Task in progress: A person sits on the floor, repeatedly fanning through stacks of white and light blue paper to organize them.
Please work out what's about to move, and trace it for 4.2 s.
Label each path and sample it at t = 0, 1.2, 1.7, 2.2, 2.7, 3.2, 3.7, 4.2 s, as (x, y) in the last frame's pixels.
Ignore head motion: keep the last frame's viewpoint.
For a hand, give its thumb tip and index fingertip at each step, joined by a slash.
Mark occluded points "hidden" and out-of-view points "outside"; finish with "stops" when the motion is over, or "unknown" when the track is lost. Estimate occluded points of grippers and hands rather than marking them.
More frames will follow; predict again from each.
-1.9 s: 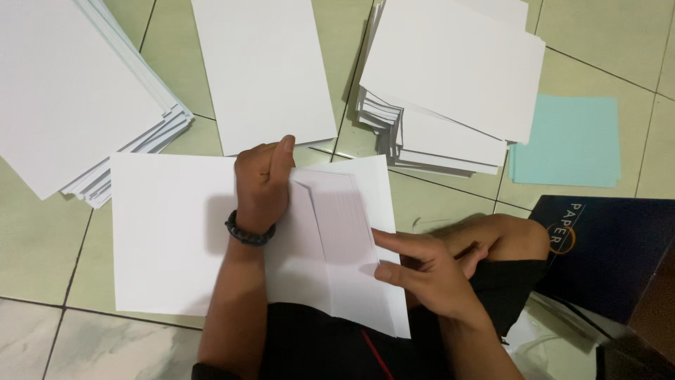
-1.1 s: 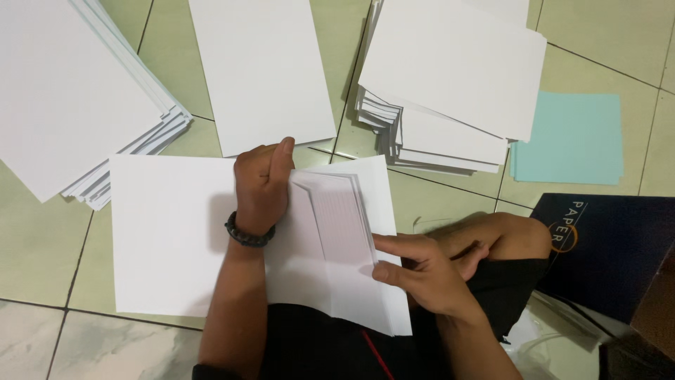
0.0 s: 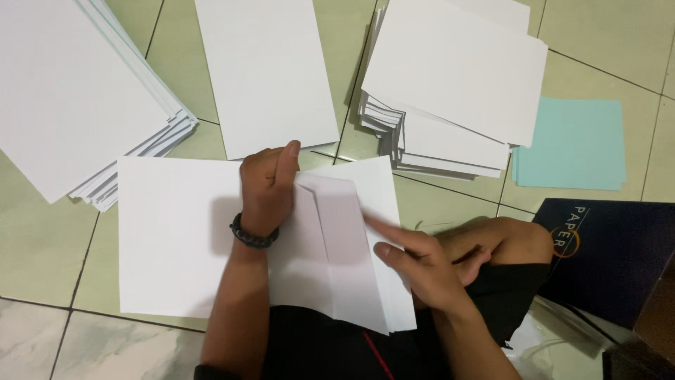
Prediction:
left hand: (293, 146)/(274, 180) (289, 141)/(290, 184) stops
right hand: (378, 250)/(368, 218) (376, 261)/(371, 225) (370, 266)/(363, 229) (378, 256)/(365, 232) (373, 254)/(375, 208) (367, 266)/(363, 223) (365, 260)/(363, 219) (367, 257)/(365, 216)

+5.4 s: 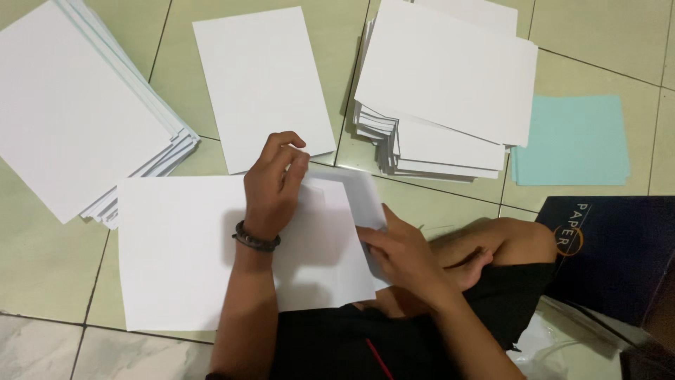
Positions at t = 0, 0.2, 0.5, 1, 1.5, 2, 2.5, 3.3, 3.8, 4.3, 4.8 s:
stack of white paper: (248, 249) (248, 254) (253, 257) (246, 261) (233, 256) (237, 267) (246, 262) (279, 221) (271, 228) (267, 232) (267, 233)
thin batch of white sheets: (361, 216) (366, 215) (374, 226) (415, 159) (464, 77) (456, 89) stops
left hand: (301, 155)/(304, 174) (313, 156)/(303, 188) (317, 162)/(304, 193) (297, 171)/(280, 204) (302, 175)/(284, 199) (307, 171)/(293, 199) (258, 162)/(242, 205) (251, 129)/(241, 173) (252, 138)/(248, 183) (251, 142)/(248, 184) (256, 144)/(251, 176)
right hand: (371, 243)/(348, 232) (368, 241)/(345, 220) (360, 231)/(358, 228) (483, 206)/(483, 186) (467, 124)/(450, 132) (455, 163)/(442, 170) (339, 252)/(330, 239) (361, 254)/(356, 253) (367, 224)/(363, 217) (363, 227)/(352, 221) (352, 248)/(356, 233)

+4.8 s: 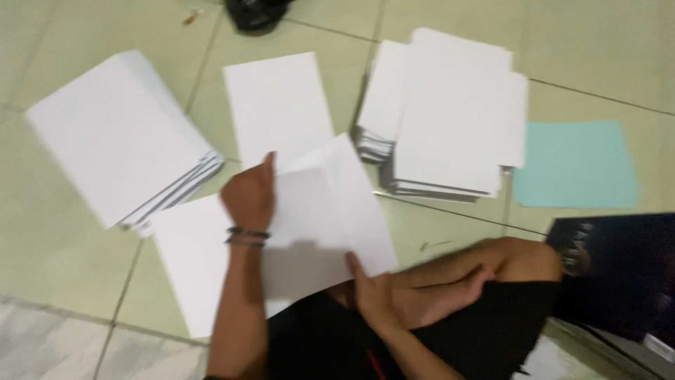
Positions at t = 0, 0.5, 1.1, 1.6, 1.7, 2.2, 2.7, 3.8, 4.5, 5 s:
stack of white paper: (276, 237) (293, 246) (288, 254) stops
left hand: (271, 158)/(266, 187) (275, 168)/(259, 199) (283, 178)/(269, 204) (279, 178)/(273, 205) (278, 179)/(267, 205) (282, 180)/(269, 205) stops
right hand: (353, 256)/(359, 243) (427, 243)/(389, 248) (398, 286)/(377, 274) (395, 287)/(378, 273) (393, 268)/(412, 203) (392, 283)/(376, 257) (392, 268)/(376, 244) (384, 281)/(376, 249) (380, 285)/(375, 247) (385, 266)/(371, 241)

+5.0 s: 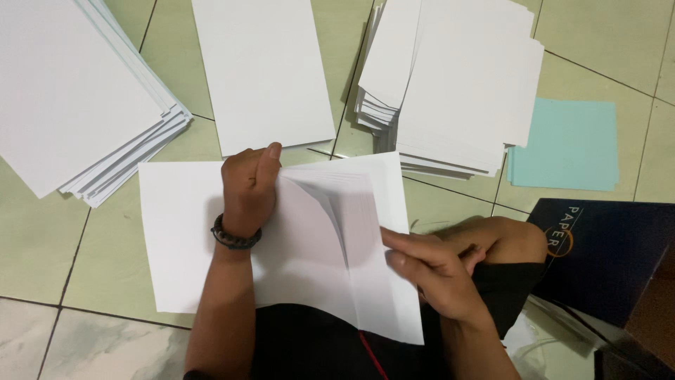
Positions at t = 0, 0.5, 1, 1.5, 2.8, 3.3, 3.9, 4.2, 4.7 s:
left hand: (273, 148)/(256, 180) (272, 149)/(253, 181) (272, 150)/(257, 182) (272, 151)/(256, 180) (271, 144)/(273, 186) stops
right hand: (394, 258)/(380, 231) (386, 255)/(382, 208) (382, 274)/(378, 233) (379, 274)/(377, 230) (378, 270)/(374, 226) (374, 254)/(380, 200) (375, 264)/(370, 221) (375, 270)/(372, 222) (374, 259)/(371, 216)

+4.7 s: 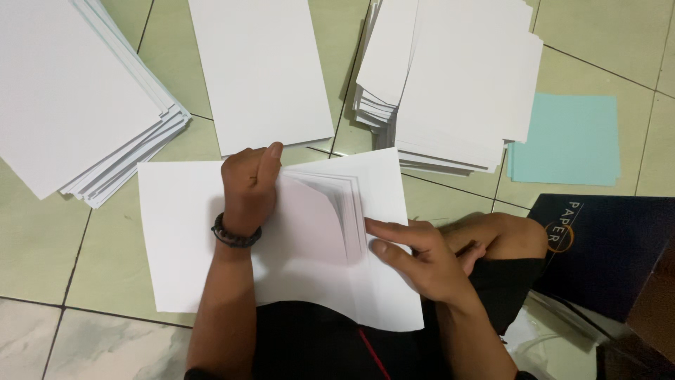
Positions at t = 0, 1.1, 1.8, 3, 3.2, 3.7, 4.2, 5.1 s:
stack of white paper: (281, 237) (264, 239) (299, 250) (343, 187) (444, 152) (389, 142) (266, 70) (260, 66)
thin batch of white sheets: hidden (362, 191) (382, 172) (458, 61) stops
left hand: (271, 143)/(271, 185) (304, 148)/(300, 175) (284, 159)/(282, 191) (323, 130)/(312, 143) (375, 142)/(359, 164) (315, 154)/(314, 150) (277, 108)/(267, 93) (281, 101)/(277, 103)
right hand: (373, 256)/(369, 213) (379, 228)/(353, 214) (437, 204)/(433, 196) (431, 207)/(430, 217) (489, 169)/(495, 150) (399, 183)/(405, 180) (307, 107)/(324, 98) (317, 78)/(326, 94)

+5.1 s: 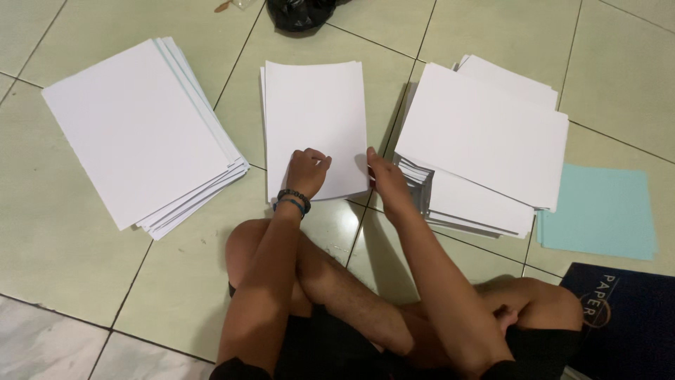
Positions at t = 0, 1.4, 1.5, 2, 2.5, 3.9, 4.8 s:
stack of white paper: (315, 131) (313, 131) (313, 125) (423, 213) (446, 258) (469, 248) (305, 319)
left hand: (328, 159)/(323, 160) (321, 155)/(318, 162) (315, 151)/(313, 154) (363, 203)/(348, 183) (384, 255)/(381, 230) (383, 256)/(376, 223) (315, 230)/(291, 197)
right hand: (366, 146)/(368, 156) (332, 97)/(342, 109) (331, 112)/(348, 105) (438, 236)/(440, 224) (490, 273)/(500, 253) (486, 274)/(498, 254) (351, 310)/(344, 302)

